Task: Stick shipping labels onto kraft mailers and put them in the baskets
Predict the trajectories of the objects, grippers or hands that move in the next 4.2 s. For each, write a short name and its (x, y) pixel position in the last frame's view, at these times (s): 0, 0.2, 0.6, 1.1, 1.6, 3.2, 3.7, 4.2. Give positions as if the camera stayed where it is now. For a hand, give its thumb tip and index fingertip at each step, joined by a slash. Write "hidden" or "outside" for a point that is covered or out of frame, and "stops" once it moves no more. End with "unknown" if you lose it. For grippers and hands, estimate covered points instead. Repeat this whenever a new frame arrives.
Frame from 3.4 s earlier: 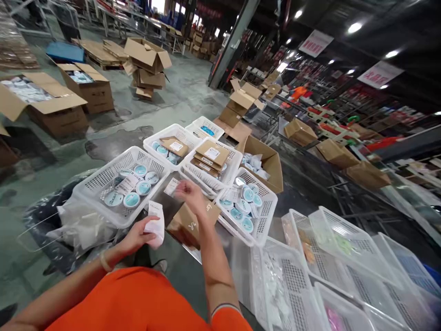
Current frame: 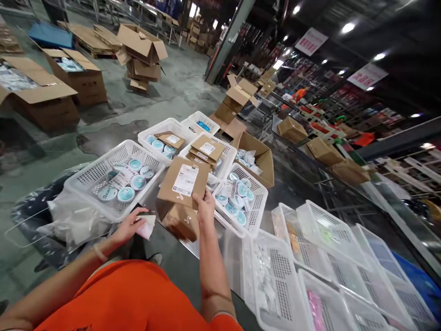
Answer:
strip of shipping labels: (145, 225) (146, 225) (149, 225) (154, 236) (164, 236) (162, 227) (153, 226) (153, 228)
kraft mailer: (183, 183) (184, 143) (172, 138) (172, 138) (172, 138) (172, 138) hidden hidden
kraft mailer: (183, 222) (183, 222) (183, 222) (183, 222) (183, 222) (193, 203) (174, 139) (174, 139)
right hand: (192, 193)/(197, 186) (191, 150)/(196, 148) (149, 244)/(153, 235) (158, 232)/(164, 229) (169, 236)/(170, 241) (198, 221)/(204, 211) unknown

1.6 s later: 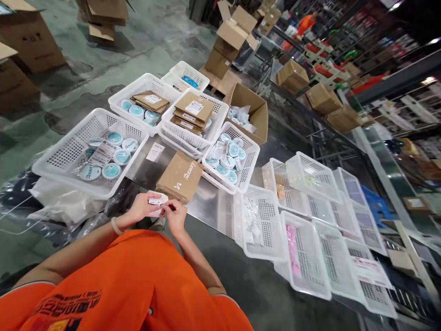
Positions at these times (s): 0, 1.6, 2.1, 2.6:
strip of shipping labels: (157, 204) (153, 197) (143, 197) (145, 199)
kraft mailer: (181, 177) (181, 170) (149, 99) (149, 99)
left hand: (162, 207)/(161, 200) (156, 192)/(158, 179) (146, 203)/(147, 190) unknown
right hand: (161, 204)/(163, 207) (189, 186)/(195, 176) unknown

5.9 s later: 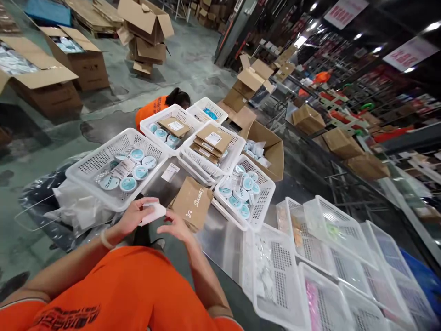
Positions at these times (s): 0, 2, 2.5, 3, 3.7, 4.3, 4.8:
strip of shipping labels: (153, 213) (157, 224) (159, 224) (152, 218) (159, 232) (162, 234) (179, 221)
kraft mailer: (192, 202) (192, 202) (189, 203) (178, 128) stops
left hand: (157, 207)/(157, 201) (164, 222)/(163, 219) (165, 217)/(165, 208) (154, 226)/(154, 214) (162, 217)/(161, 203) (168, 230)/(167, 221) (177, 240)/(173, 238)
right hand: (154, 226)/(160, 220) (191, 193)/(195, 187) (197, 214)/(205, 205) unknown

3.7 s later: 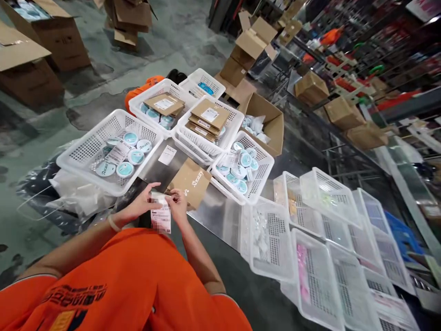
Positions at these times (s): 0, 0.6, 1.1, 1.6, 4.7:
strip of shipping labels: (161, 212) (164, 214) (180, 201) (157, 205) (153, 196)
left hand: (162, 199)/(160, 186) (169, 210)/(168, 202) (179, 218)/(175, 217) (163, 203)/(156, 208) (136, 177)/(132, 178)
right hand: (165, 196)/(169, 195) (173, 204)/(171, 206) (200, 174)/(201, 175) (179, 178)/(189, 168) (165, 199)/(167, 199)

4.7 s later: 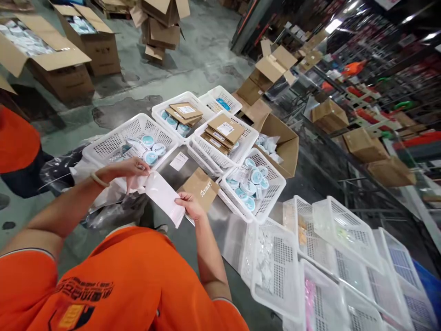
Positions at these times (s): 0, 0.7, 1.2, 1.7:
strip of shipping labels: (164, 197) (155, 192) (139, 189) (156, 195)
used label backing paper: (134, 183) (114, 183) (94, 187) (54, 185)
left hand: (152, 176)/(146, 176) (130, 171)/(127, 173) (111, 173)/(110, 174) (58, 170)/(57, 173)
right hand: (174, 201)/(176, 202) (167, 191)/(170, 193) (150, 186)/(154, 189) (156, 181)/(161, 186)

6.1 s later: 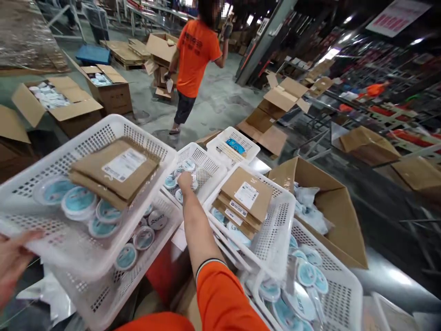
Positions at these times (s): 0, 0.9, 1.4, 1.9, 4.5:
strip of shipping labels: hidden (154, 199) (126, 235) (114, 236) (154, 321)
white plastic basket of round blue packs: hidden (116, 251) (110, 242) stops
right hand: (179, 175)/(181, 175) (160, 187)/(155, 189) (166, 200)/(159, 199) (258, 134)/(262, 126) outside/(181, 326)

